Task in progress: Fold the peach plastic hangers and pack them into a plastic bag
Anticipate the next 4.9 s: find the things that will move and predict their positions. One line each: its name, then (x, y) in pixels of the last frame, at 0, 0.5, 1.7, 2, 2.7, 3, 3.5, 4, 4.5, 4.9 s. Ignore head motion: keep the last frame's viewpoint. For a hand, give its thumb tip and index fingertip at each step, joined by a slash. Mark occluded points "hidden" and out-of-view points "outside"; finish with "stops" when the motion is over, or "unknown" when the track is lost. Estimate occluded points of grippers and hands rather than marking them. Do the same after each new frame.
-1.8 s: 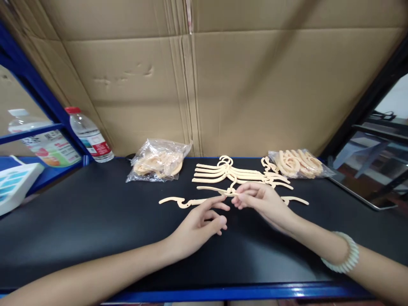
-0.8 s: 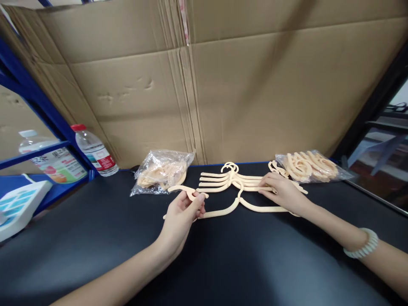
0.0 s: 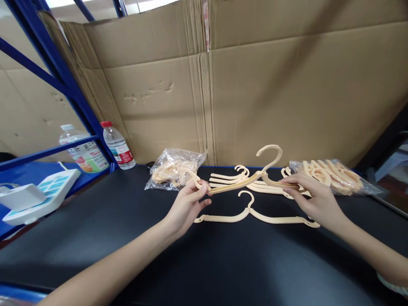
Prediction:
peach plastic hanger: (261, 174) (263, 178) (257, 189) (255, 184) (259, 172) (251, 217) (252, 208) stops
peach hanger end piece: (194, 178) (195, 179) (195, 184) (191, 186) (195, 187) (189, 232) (192, 216) (194, 211) stops
left hand: (210, 186)/(205, 189) (210, 190)/(206, 190) (211, 196)/(203, 196) (208, 198)/(200, 195) (246, 259)/(250, 260) (248, 276)/(254, 271) (247, 268)/(250, 245) (241, 264)/(249, 240) (241, 259)/(253, 248) (242, 262)/(257, 255)
right hand: (285, 187)/(280, 185) (287, 187)/(282, 185) (289, 190)/(283, 189) (287, 193)/(280, 191) (291, 195)/(288, 194) (297, 229)/(295, 232) (296, 223)/(287, 219) (293, 212)/(286, 213) (302, 181)/(292, 182) (294, 178)/(286, 181)

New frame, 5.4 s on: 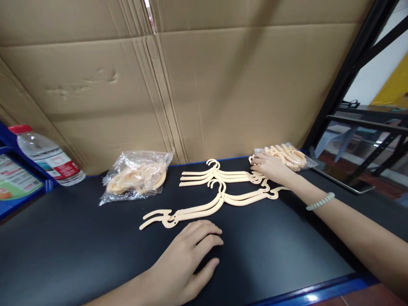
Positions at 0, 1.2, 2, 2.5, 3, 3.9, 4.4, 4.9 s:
peach plastic hanger: (214, 176) (214, 176) (214, 169) (227, 159) (227, 172) (220, 178) (222, 149) (223, 207)
peach hanger end piece: (256, 167) (188, 212) (170, 197) (151, 181) (160, 182) (155, 190) (147, 176) (151, 237)
left hand: (213, 259)/(227, 248) (203, 216)/(200, 222) (188, 199)/(183, 208) (168, 186)/(166, 189) (172, 189)/(171, 193) (174, 196)/(164, 198) (178, 197)/(177, 197) (214, 263)/(221, 249)
right hand: (255, 168)/(253, 171) (230, 207)/(225, 206) (247, 175)/(248, 176) (252, 170)/(249, 170) (252, 173)/(249, 171) (252, 178)/(248, 176) (253, 175)/(251, 172) (265, 205)/(266, 206)

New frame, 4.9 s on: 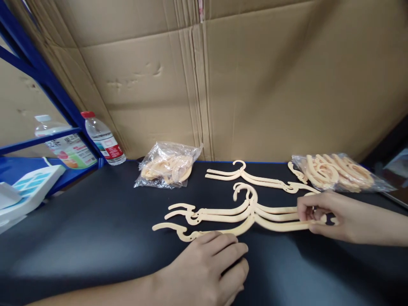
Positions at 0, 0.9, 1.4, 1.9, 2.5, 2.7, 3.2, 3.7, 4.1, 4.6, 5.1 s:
peach plastic hanger: (253, 216) (254, 207) stops
peach hanger end piece: (177, 229) (186, 206) stops
peach hanger end piece: hidden (298, 171) (298, 171) (298, 171) (299, 171) (299, 170) (297, 169) (296, 168) (238, 196) (206, 201) (193, 196)
left hand: (242, 280)/(250, 265) (236, 271)/(246, 241) (234, 268)/(247, 241) (234, 271)/(249, 250) (232, 257)/(250, 254) (234, 256)/(252, 256) (236, 263)/(254, 268) (235, 261)/(256, 263) (242, 236)/(241, 215) (219, 204)/(216, 215) (216, 199)/(213, 201)
right hand: (309, 225)/(308, 227) (314, 217)/(311, 221) (309, 212)/(307, 215) (309, 215)/(310, 217) (310, 172)/(305, 175) (303, 174)/(296, 176) (300, 176)/(297, 180) (301, 168)/(298, 170) (267, 201)/(265, 197) (275, 187)/(272, 186) (271, 183)/(272, 186)

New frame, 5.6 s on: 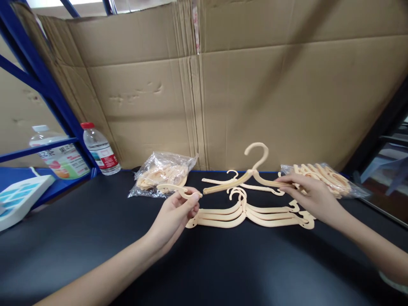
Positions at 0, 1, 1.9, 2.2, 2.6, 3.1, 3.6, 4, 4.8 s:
peach plastic hanger: (252, 172) (256, 189) (261, 191) (258, 198) (256, 183) (255, 188) (248, 196) (245, 176) (248, 220)
peach hanger end piece: (181, 190) (186, 191) (188, 192) (185, 195) (177, 188) (187, 190) (183, 198) (178, 200) (182, 224)
left hand: (202, 194)/(198, 198) (202, 200)/(196, 202) (204, 205)/(197, 204) (203, 208)/(192, 206) (198, 197)/(194, 196) (203, 198)/(198, 201) (204, 208)/(193, 208) (201, 200)/(193, 201) (232, 277)/(244, 259)
right hand: (280, 185)/(275, 183) (285, 189)/(280, 188) (284, 190)/(280, 190) (284, 192)/(279, 193) (283, 191)/(279, 191) (284, 191)/(281, 191) (280, 198)/(276, 196) (280, 197)/(277, 195) (298, 231)/(295, 236)

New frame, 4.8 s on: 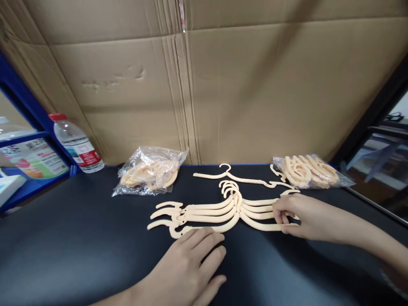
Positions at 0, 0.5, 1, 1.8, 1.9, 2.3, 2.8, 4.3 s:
peach plastic hanger: (239, 215) (238, 207) stops
peach hanger end piece: (169, 224) (171, 216) stops
peach hanger end piece: (277, 173) (277, 173) (276, 171) (276, 170) (276, 169) (274, 171) (276, 170) (167, 193)
left hand: (222, 276)/(234, 256) (218, 270)/(230, 244) (219, 275)/(238, 266) (220, 276)/(235, 268) (220, 275)/(235, 268) (221, 277)/(235, 269) (221, 277)/(236, 269) (191, 196)/(186, 199)
right hand: (288, 224)/(285, 229) (284, 209)/(278, 212) (286, 174)/(281, 175) (285, 177)/(283, 180) (284, 176)/(283, 180) (281, 171)/(276, 174) (277, 175)/(276, 179) (265, 177)/(263, 177)

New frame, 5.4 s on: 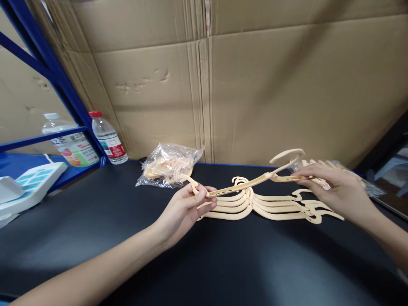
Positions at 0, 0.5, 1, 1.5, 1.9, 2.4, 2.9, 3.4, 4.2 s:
peach plastic hanger: (251, 199) (251, 199) (251, 199) (251, 199) (251, 199) (253, 198) (249, 188) (245, 179) (245, 181)
peach plastic hanger: (251, 204) (251, 204) (251, 204) (251, 204) (251, 204) (253, 202) (249, 192) (245, 182) (246, 185)
peach plastic hanger: (252, 208) (252, 208) (252, 208) (252, 208) (252, 208) (252, 207) (248, 196) (244, 185) (245, 188)
peach plastic hanger: (270, 175) (267, 185) (254, 171) (262, 154) (249, 218) (253, 212) (249, 200) (244, 188) (246, 191)
peach plastic hanger: (249, 194) (249, 194) (249, 194) (249, 194) (249, 194) (251, 192) (248, 183) (244, 176) (245, 177)
peach hanger end piece: (191, 199) (191, 199) (191, 199) (191, 199) (191, 199) (190, 197) (192, 188) (190, 186) (194, 188)
peach hanger end piece: (197, 203) (197, 203) (197, 203) (197, 203) (197, 203) (194, 206) (192, 197) (189, 189) (191, 192)
peach hanger end piece: (189, 209) (189, 209) (189, 209) (189, 209) (189, 209) (188, 208) (188, 197) (188, 192) (190, 195)
peach hanger end piece: (193, 183) (191, 187) (181, 186) (188, 168) (179, 221) (185, 215) (186, 204) (186, 194) (189, 197)
left hand: (210, 191)/(204, 196) (209, 199)/(201, 199) (205, 191)/(196, 192) (237, 261)/(257, 253) (236, 266)/(252, 257) (237, 268)/(244, 225) (229, 232)/(229, 199) (234, 214)/(226, 187) (223, 236)/(240, 228)
right hand: (300, 178)/(294, 178) (303, 178)/(296, 180) (299, 185)/(292, 184) (299, 185)/(294, 185) (309, 219)/(303, 220) (290, 223)/(280, 206) (265, 208)/(264, 187) (257, 194)/(258, 177) (273, 217)/(265, 218)

